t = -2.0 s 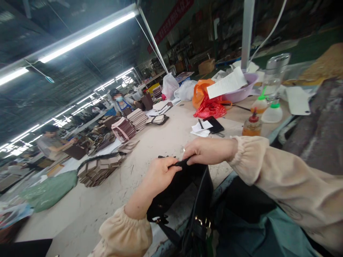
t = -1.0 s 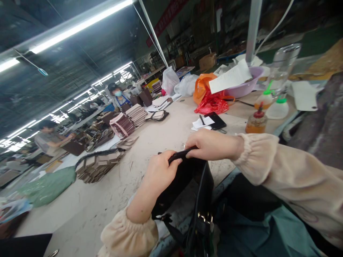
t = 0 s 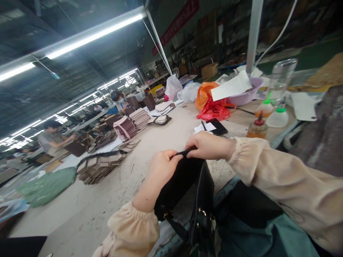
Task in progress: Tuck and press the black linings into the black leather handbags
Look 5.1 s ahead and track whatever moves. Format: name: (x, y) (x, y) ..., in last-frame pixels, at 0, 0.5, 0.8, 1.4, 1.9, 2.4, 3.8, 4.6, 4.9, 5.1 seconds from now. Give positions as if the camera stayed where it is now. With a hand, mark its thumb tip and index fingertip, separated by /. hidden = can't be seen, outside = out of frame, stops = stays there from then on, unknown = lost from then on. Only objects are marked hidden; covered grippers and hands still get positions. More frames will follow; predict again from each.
left hand: (181, 155)/(181, 158) (180, 158)/(180, 161) (182, 158)/(179, 160) (179, 155)/(181, 160) (179, 156)/(181, 159) (178, 160)/(177, 165) (178, 160)/(173, 165) stops
right hand: (190, 155)/(188, 154) (185, 157)/(188, 157) (186, 155)/(189, 157) (185, 153)/(188, 156) (185, 153)/(188, 154) (185, 153)/(187, 156) (181, 155)/(184, 158) (183, 158)/(183, 159) (184, 155)/(183, 159) (184, 155)/(184, 158)

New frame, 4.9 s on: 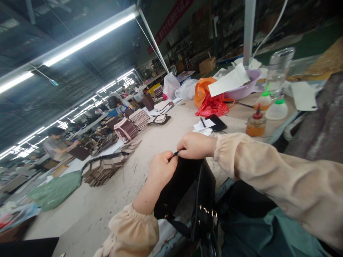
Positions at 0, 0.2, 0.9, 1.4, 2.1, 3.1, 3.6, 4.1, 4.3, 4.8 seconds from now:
black leather handbag with gold clasp: (187, 193) (188, 193) (187, 195) (186, 192) (188, 196) (184, 194) (183, 193) (178, 192) stops
left hand: (176, 157)/(174, 166) (177, 157)/(174, 166) (175, 158)/(175, 164) (177, 158)/(178, 159) (175, 162)/(177, 152) (172, 161)/(175, 149) (176, 157)/(178, 160) (162, 156)/(161, 162) (159, 156)/(157, 163) (160, 155)/(158, 162)
right hand: (182, 153)/(182, 157) (182, 153)/(183, 156) (179, 154)/(181, 155) (195, 153)/(191, 157) (188, 154)/(184, 152) (178, 151)/(179, 152) (234, 156)/(238, 159) (247, 160)/(240, 156) (240, 178)/(227, 165) (235, 238)/(212, 197)

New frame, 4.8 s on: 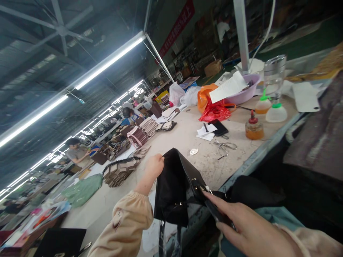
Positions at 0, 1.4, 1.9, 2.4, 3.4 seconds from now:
left hand: (165, 158)/(163, 164) (165, 150)/(166, 154) (173, 151)/(173, 156) (179, 149)/(181, 150) (166, 156)/(167, 161)
right hand: (223, 225)/(206, 192) (223, 212)/(211, 191) (222, 211)/(210, 191) (224, 211)/(211, 190) (200, 242)/(184, 230)

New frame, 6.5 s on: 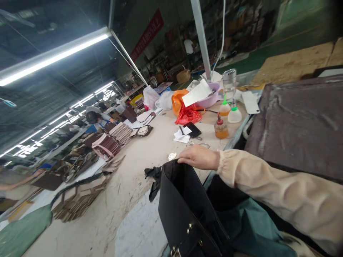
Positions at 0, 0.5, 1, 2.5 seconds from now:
black leather handbag with gold clasp: (189, 213) (195, 203) (201, 201) (198, 193)
right hand: (178, 162)/(180, 163) (191, 152)/(199, 157) (209, 157)/(204, 157) (220, 159)/(216, 162)

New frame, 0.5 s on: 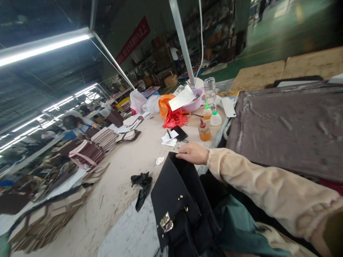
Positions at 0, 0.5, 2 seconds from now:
black leather handbag with gold clasp: (181, 207) (188, 204) (184, 196)
right hand: (176, 156)/(184, 160) (194, 159)/(190, 160) (204, 161)/(201, 164)

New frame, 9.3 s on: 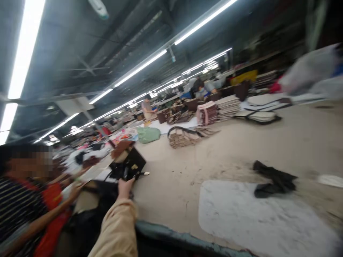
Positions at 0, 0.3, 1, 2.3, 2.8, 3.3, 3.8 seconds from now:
black leather handbag with loose lining: hidden hidden (213, 138) hidden hidden hidden outside

